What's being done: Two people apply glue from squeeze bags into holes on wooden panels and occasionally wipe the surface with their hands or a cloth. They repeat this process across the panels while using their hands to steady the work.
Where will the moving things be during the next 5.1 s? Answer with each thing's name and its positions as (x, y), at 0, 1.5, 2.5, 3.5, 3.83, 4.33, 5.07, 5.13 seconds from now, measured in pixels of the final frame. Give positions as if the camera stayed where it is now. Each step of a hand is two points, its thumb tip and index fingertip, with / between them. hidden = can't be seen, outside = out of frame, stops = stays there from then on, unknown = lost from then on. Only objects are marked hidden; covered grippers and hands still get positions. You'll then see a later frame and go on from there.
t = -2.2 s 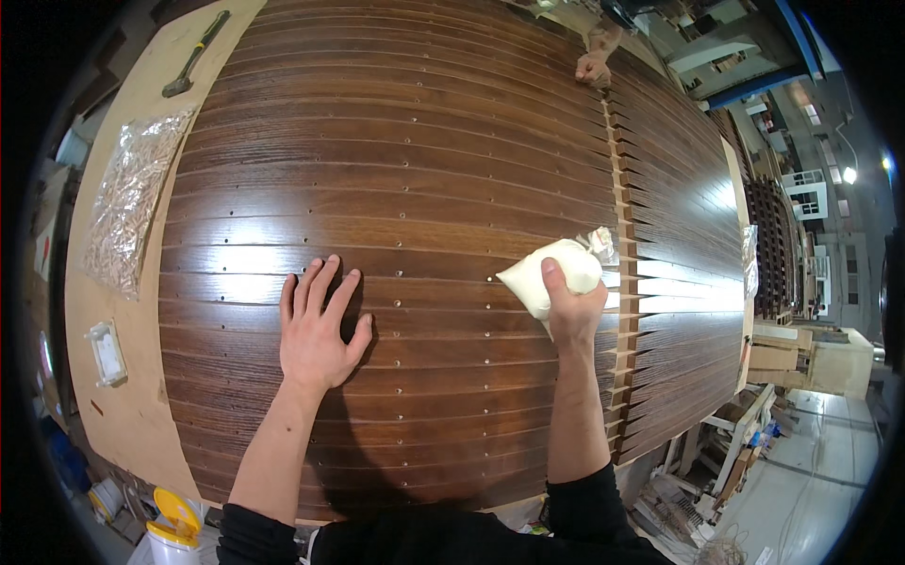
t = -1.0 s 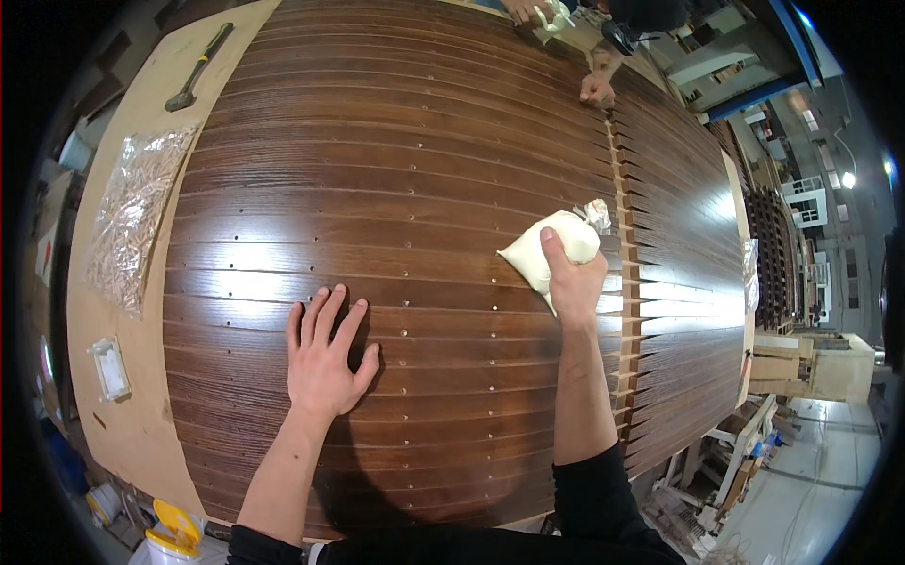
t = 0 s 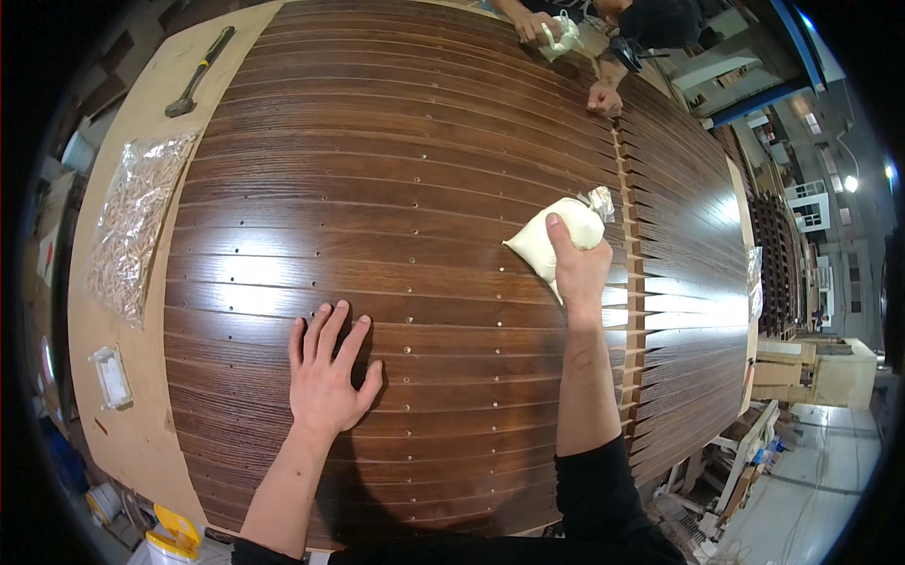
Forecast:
cream-white glue squeeze bag: (556, 237) (588, 256) (543, 206) (557, 183) (553, 163) (550, 163) (549, 141) (548, 142)
left hand: (371, 365)/(363, 321) (465, 183)/(460, 147) stops
right hand: (549, 217)/(555, 214) (619, 242)/(598, 224) (532, 193)/(542, 185) (547, 161)/(554, 157) (548, 141)/(554, 141) (541, 143)/(550, 144) (542, 119)/(549, 120) (540, 119)/(548, 122)

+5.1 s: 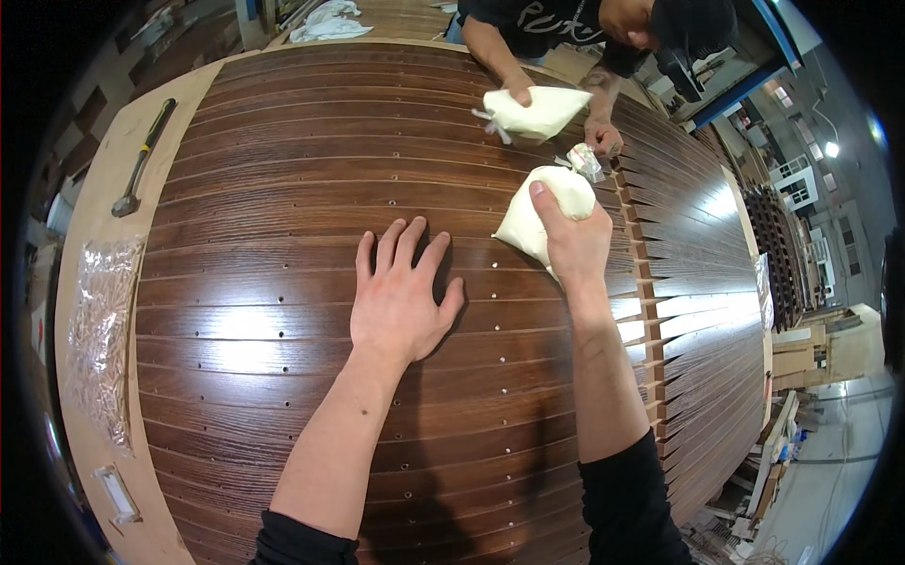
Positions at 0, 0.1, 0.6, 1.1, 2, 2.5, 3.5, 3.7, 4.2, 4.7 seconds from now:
cream-white glue squeeze bag: (544, 212) (543, 213) (549, 193) (538, 187) (536, 161) (538, 162) (529, 146) (568, 172) (579, 539) outside
left hand: (453, 282)/(439, 233) (453, 281)/(439, 233) (451, 283)/(439, 235) (454, 283)/(440, 233) (453, 284)/(440, 235) (454, 283)/(441, 235) (453, 285)/(440, 236) (453, 283)/(440, 235) (437, 285)/(423, 243) (465, 541)/(457, 506)
right hand: (534, 187)/(541, 183) (532, 187)/(541, 184) (544, 165)/(551, 162) (525, 159)/(537, 159) (528, 133)/(537, 133) (529, 137)/(540, 138) (521, 119)/(533, 121) (584, 149)/(571, 147) (624, 509)/(589, 518) (631, 561)/outside

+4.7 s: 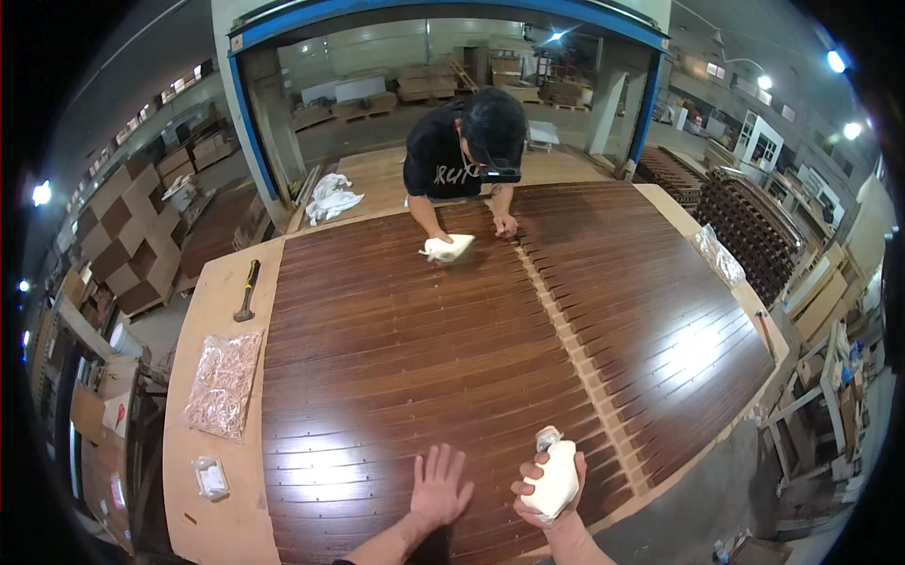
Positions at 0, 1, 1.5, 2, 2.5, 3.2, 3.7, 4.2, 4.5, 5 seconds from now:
cream-white glue squeeze bag: (553, 480) (629, 541) (636, 528) (668, 530) (659, 532) (622, 526) (611, 526) (620, 527) (641, 528) (644, 534)
left hand: (472, 485)/(458, 453) (533, 550)/(534, 508) (529, 552)/(529, 509) (549, 547)/(550, 508) (550, 527)/(556, 494) (559, 546)/(564, 511) (557, 543)/(563, 511) (558, 544)/(565, 512) (554, 554)/(574, 531) (553, 552)/(576, 531)
right hand: (584, 455)/(548, 458) (669, 516)/(634, 510) (664, 508)/(640, 504) (701, 518)/(683, 498) (693, 518)/(673, 504) (621, 520)/(626, 511) (605, 520)/(611, 513) (616, 523)/(624, 514) (671, 512)/(648, 506) (676, 520)/(655, 512)

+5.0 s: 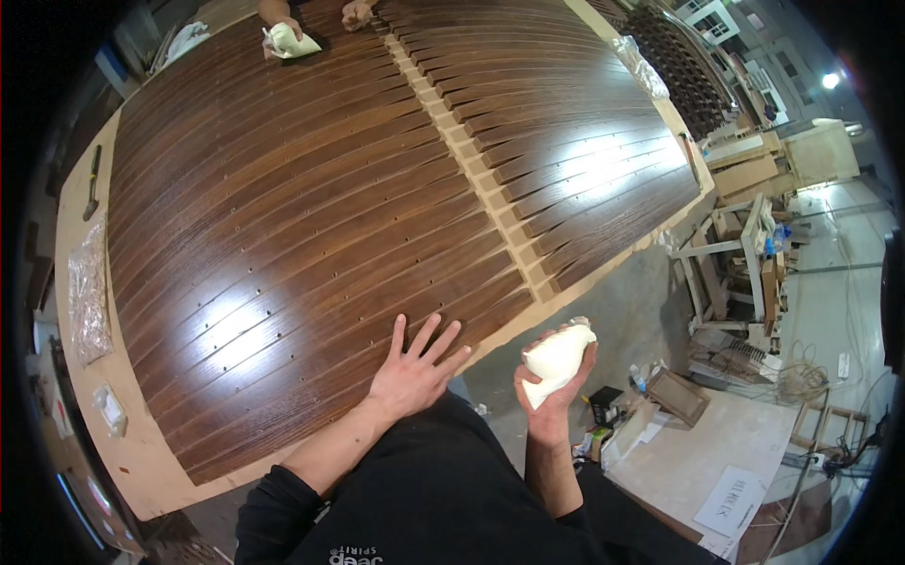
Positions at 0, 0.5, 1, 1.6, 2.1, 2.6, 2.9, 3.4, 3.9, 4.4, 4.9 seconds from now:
cream-white glue squeeze bag: (556, 359) (560, 366) (531, 366) (540, 346) (504, 327) (497, 325) (529, 326) (538, 338) (523, 331) (492, 303) (488, 305)
left hand: (445, 380)/(468, 351) (452, 378)/(460, 352) (463, 366)/(462, 346) (434, 377)/(428, 323) (437, 376)/(428, 322) unknown
right hand: (595, 344)/(567, 329) (599, 348)/(573, 329) (569, 342)/(543, 330) (579, 333)/(546, 317) (501, 315)/(507, 305) (487, 316)/(496, 306) (540, 307)/(539, 299) (576, 313)/(548, 302) (555, 312)/(534, 303) (490, 293)/(495, 282) (479, 295)/(488, 284)

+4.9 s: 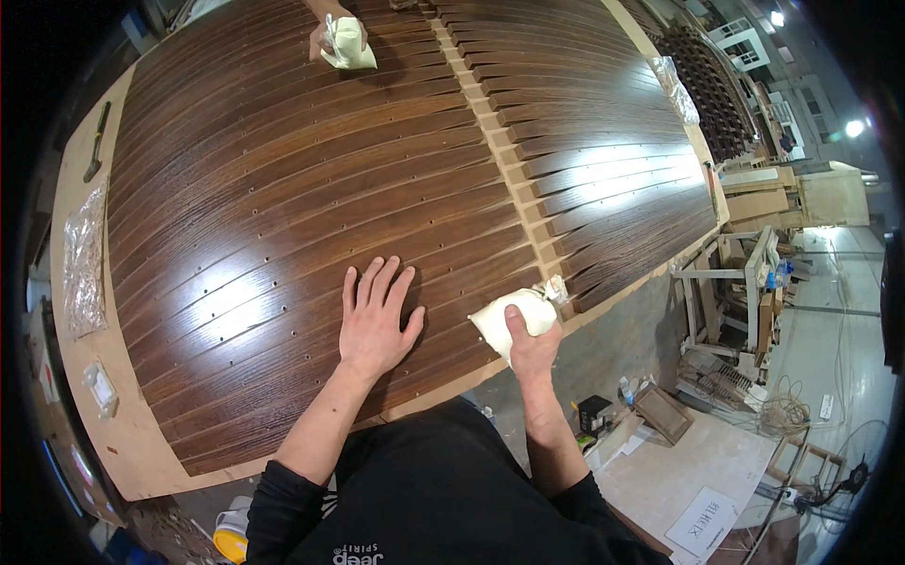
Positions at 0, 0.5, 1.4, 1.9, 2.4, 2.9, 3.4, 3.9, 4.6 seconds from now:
cream-white glue squeeze bag: (513, 319) (529, 301) (524, 284) (500, 266) (509, 253) (492, 241) (541, 253) (504, 315) (526, 335)
right hand: (507, 309)/(515, 297) (536, 284)/(544, 273) (526, 265)/(532, 254) (494, 251)/(498, 243) (508, 235)/(516, 223) (484, 225)/(489, 218) (578, 230)/(541, 217) (539, 280)/(494, 277) (571, 312)/(536, 289)

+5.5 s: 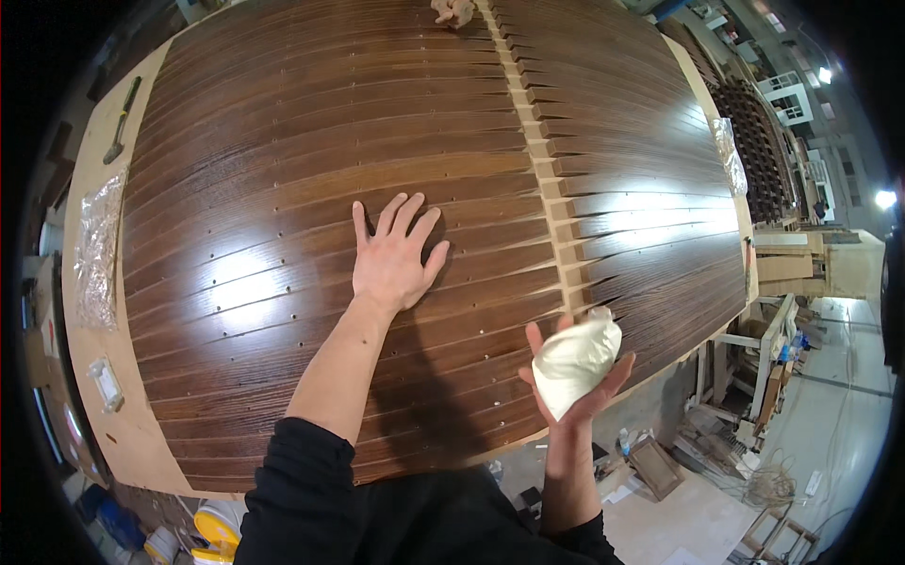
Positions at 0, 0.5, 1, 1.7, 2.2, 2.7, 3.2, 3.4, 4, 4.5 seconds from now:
cream-white glue squeeze bag: (574, 362) (535, 312) (527, 308) (526, 280) (526, 280) (523, 250) (523, 252) (531, 236) (508, 218) (523, 195)
right hand: (635, 355)/(591, 314) (533, 300)/(545, 284) (515, 300)/(532, 282) (523, 263)/(533, 248) (518, 264)/(533, 248) (521, 230)/(530, 222) (517, 233)/(530, 223) (535, 213)/(542, 206) (497, 198)/(508, 196) (524, 169)/(531, 166)

